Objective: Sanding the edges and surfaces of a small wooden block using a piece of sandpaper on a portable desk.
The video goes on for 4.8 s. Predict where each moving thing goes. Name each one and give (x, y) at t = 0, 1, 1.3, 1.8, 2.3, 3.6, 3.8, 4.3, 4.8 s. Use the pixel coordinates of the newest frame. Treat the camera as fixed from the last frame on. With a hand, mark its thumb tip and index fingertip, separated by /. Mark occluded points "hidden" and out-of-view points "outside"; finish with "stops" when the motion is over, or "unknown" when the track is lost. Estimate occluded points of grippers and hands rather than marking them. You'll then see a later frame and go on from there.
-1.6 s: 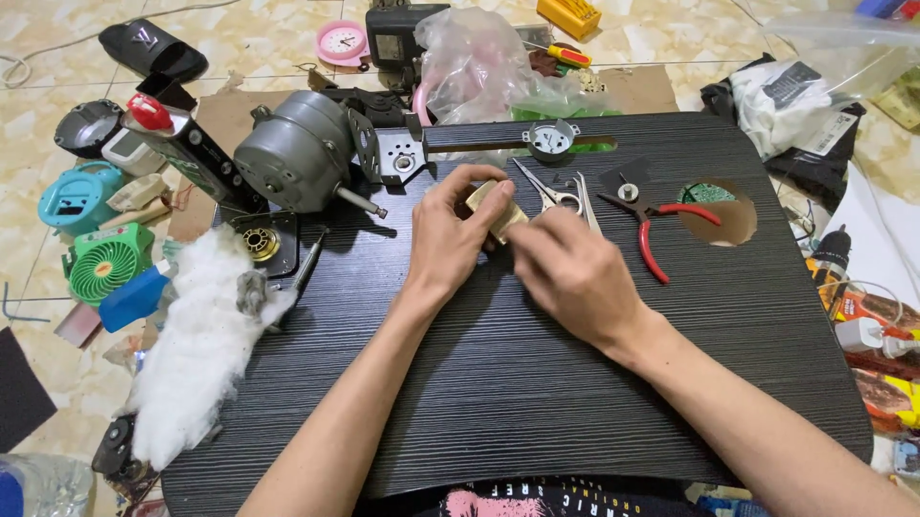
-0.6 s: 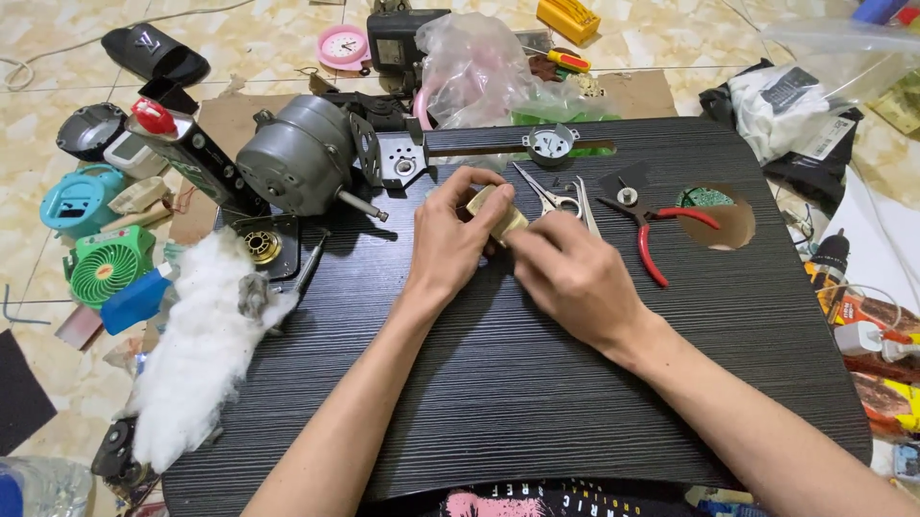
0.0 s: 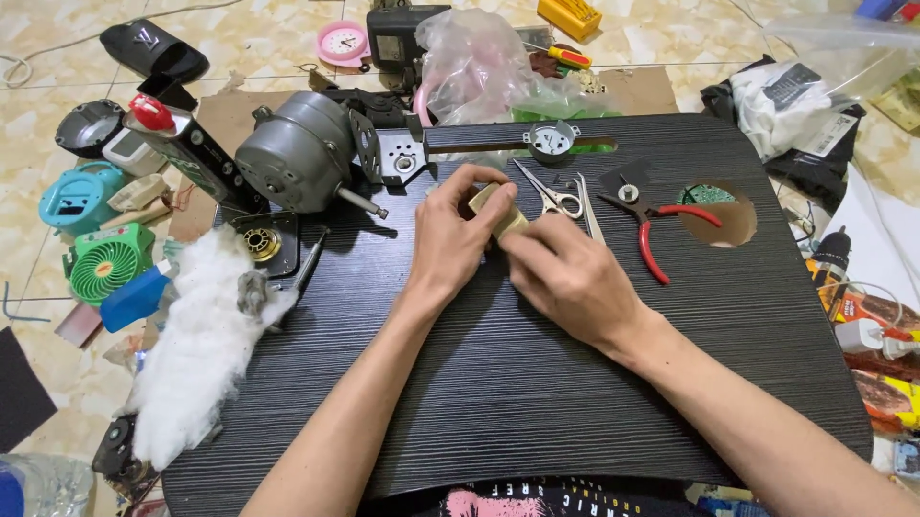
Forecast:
right hand: (510, 254)/(505, 241) (515, 247)/(514, 237) (521, 240)/(515, 230) (510, 258)/(506, 248) (510, 258)/(510, 249) (516, 248)/(516, 240) (522, 244)/(518, 235) (526, 240)/(522, 230) (541, 225)/(534, 217)

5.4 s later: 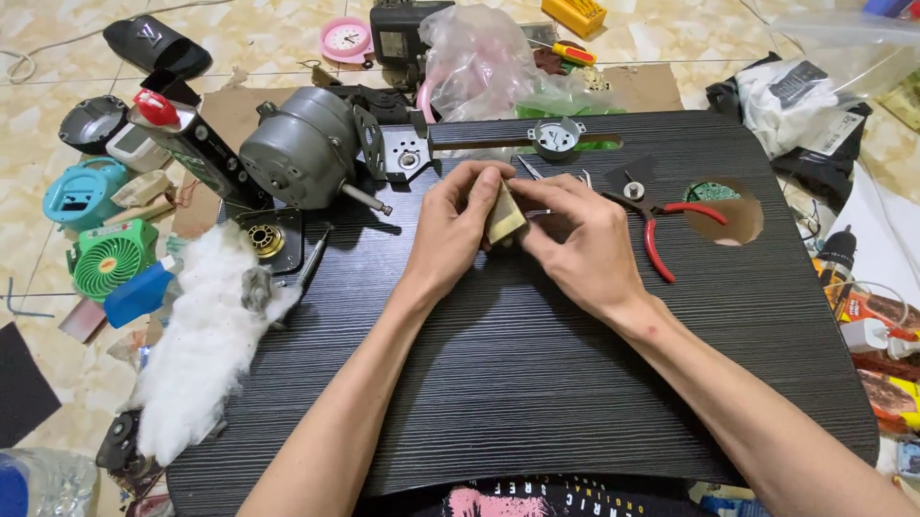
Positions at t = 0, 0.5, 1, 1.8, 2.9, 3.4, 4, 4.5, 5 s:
small beige block: (503, 213) (500, 214) (494, 198) (488, 194) (500, 217) (499, 225) (501, 222) (508, 227) (505, 228)
left hand: (492, 172)/(510, 175) (478, 163)/(506, 196) (456, 154)/(473, 185) (449, 151)/(467, 180) (477, 165)/(492, 192) (482, 167)/(497, 208) (478, 166)/(492, 204) (500, 171)/(498, 210) (491, 172)/(489, 215)
right hand: (518, 221)/(508, 186) (513, 220)/(507, 205) (520, 226)/(513, 203) (532, 205)/(527, 199) (531, 201)/(531, 202) (517, 220)/(506, 212) (545, 221)/(535, 193) (537, 225)/(528, 195) (532, 218)/(536, 208)

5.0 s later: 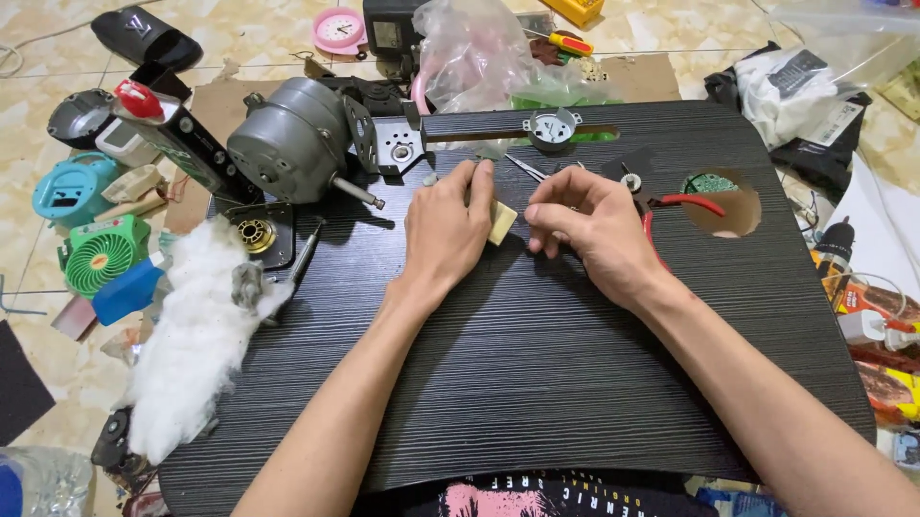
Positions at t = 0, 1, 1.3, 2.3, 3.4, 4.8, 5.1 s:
left hand: (486, 164)/(484, 208) (498, 183)/(487, 203) (498, 184)/(489, 204) (503, 189)/(494, 195) (489, 177)/(494, 176) stops
right hand: (528, 210)/(532, 201) (522, 237)/(513, 226) (517, 234)/(515, 224) (526, 234)/(514, 227) (515, 234)/(511, 225) (515, 227)/(513, 219) (510, 236)/(506, 229)

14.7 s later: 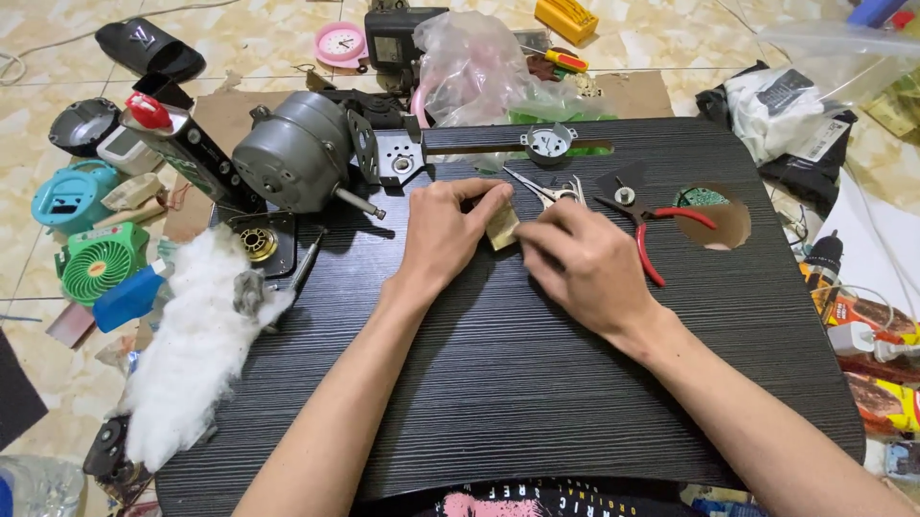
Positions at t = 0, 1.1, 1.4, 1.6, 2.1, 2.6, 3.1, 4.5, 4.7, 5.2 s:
right hand: (528, 241)/(525, 234) (514, 247)/(506, 239) (513, 247)/(504, 241) (523, 242)/(515, 233) (526, 237)/(521, 229) (524, 240)/(517, 232) (528, 240)/(522, 229) (507, 252)/(504, 241) (519, 237)/(517, 228) (520, 245)/(516, 235)

